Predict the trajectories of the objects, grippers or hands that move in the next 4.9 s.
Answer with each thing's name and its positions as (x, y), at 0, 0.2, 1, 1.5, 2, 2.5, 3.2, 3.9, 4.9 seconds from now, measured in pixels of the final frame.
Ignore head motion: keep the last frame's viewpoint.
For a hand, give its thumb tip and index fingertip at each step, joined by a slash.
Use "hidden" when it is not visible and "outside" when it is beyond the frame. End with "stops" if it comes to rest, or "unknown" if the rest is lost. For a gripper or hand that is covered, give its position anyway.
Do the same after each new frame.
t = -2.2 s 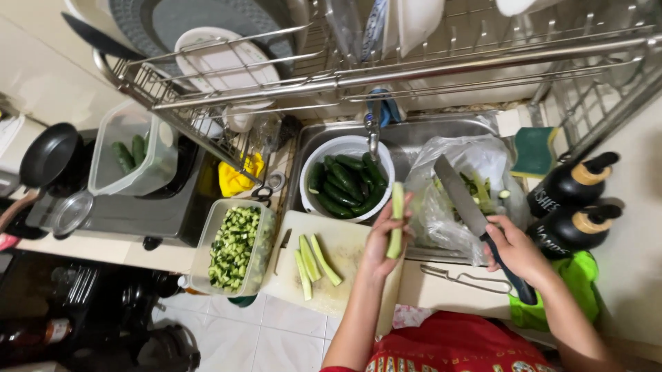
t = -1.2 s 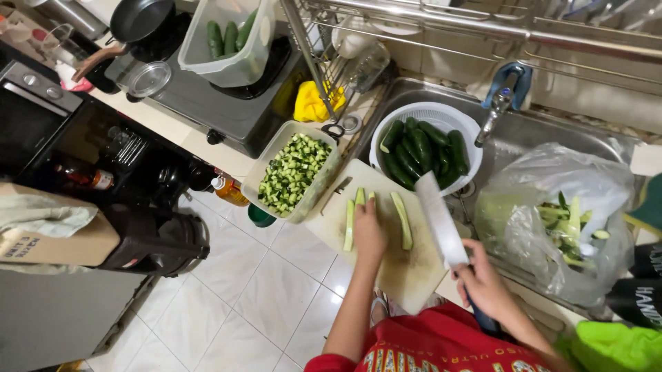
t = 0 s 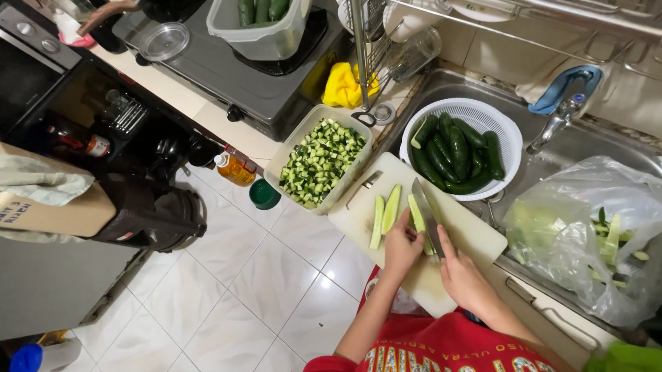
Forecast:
kitchen knife with dark handle: (434, 231) (430, 232) (419, 227) (424, 230) (430, 245) (450, 271) (444, 266) (414, 243) (412, 246)
cucumber strip: (391, 209) (391, 209) (391, 209) (391, 209) (391, 209) (391, 209) (400, 216) stops
left hand: (422, 233)/(408, 207) (420, 232)/(406, 207) (424, 248)/(413, 226) (423, 245)/(413, 227) (424, 247)/(414, 228) (428, 248)/(419, 231) (402, 227)/(397, 208) (401, 232)/(391, 212) (397, 231)/(389, 213)
right hand: (441, 262)/(441, 224) (436, 261)/(436, 223) (424, 250)/(419, 219) (430, 264)/(425, 231) (442, 289)/(435, 253) (469, 321)/(459, 280) (456, 291)/(446, 255) (419, 258)/(409, 231) (420, 279)/(408, 245)

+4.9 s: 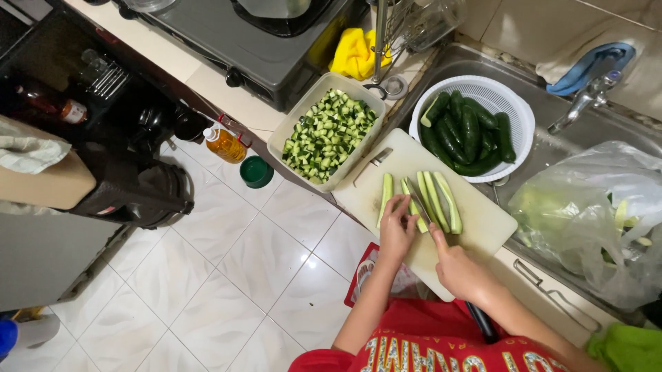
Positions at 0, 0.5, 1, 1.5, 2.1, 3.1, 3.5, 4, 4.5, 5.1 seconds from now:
kitchen knife with dark handle: (435, 232) (470, 282) (451, 261) (518, 248) (504, 225) (467, 217) (461, 211) (460, 214) (449, 211) (449, 218)
bunch of cucumber strips: hidden hidden hidden (448, 203) (448, 210) (435, 206) (432, 205) (429, 207) stops
left hand: (416, 216)/(407, 196) (417, 216)/(409, 196) (396, 218)/(386, 191) (480, 209)/(419, 175) (461, 234)/(457, 190) (443, 214)/(423, 182) (441, 213)/(432, 186) (445, 219)/(430, 188) (443, 218)/(431, 188) (442, 226)/(421, 191)
right hand: (444, 267)/(431, 232) (500, 320)/(480, 279) (467, 284)/(453, 250) (520, 271)/(521, 234) (511, 253)/(510, 219) (472, 246)/(471, 211) (466, 240)/(464, 207) (469, 249)/(466, 217) (456, 245)/(452, 216) (459, 253)/(456, 219)

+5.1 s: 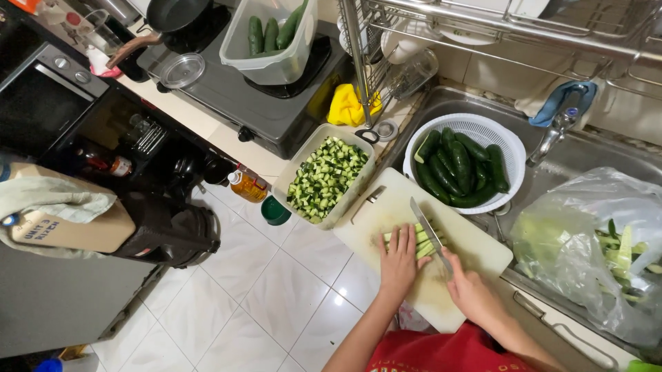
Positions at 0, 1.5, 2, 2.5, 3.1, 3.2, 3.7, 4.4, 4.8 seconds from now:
kitchen knife with dark handle: (439, 249) (425, 245) (424, 247) (428, 247) (421, 250) (420, 249) (418, 242) (426, 245) (420, 248)
left hand: (434, 257)/(411, 224) (419, 255)/(408, 230) (420, 259)/(405, 227) (421, 264)/(400, 229) (423, 262)/(398, 228) (424, 262)/(398, 228) (424, 267)/(399, 229) (416, 262)/(400, 233) (414, 260)/(398, 233)
right hand: (452, 284)/(445, 250) (434, 277)/(428, 248) (436, 277)/(429, 247) (437, 283)/(435, 251) (431, 281)/(426, 252) (431, 281)/(426, 253) (428, 271)/(421, 246) (437, 279)/(433, 247) (432, 282)/(426, 251)

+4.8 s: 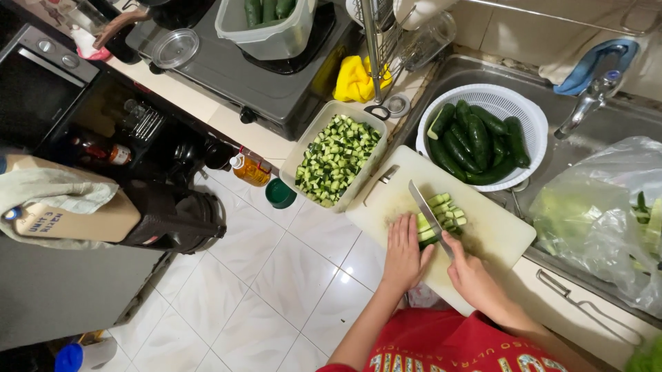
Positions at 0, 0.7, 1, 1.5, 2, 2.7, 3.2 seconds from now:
kitchen knife with dark handle: (438, 230) (430, 226) (431, 229) (424, 231) (424, 235) (423, 235) (417, 241)
left hand: (432, 244)/(415, 216) (430, 241)/(415, 218) (431, 244)/(411, 217) (428, 243)/(409, 219) (421, 247)/(404, 222) (412, 251)/(395, 224) (417, 252)/(401, 225)
right hand: (452, 266)/(445, 234) (442, 258)/(436, 227) (450, 266)/(438, 239) (437, 264)/(427, 236) (440, 267)/(432, 235) (436, 262)/(427, 232) (434, 275)/(422, 245)

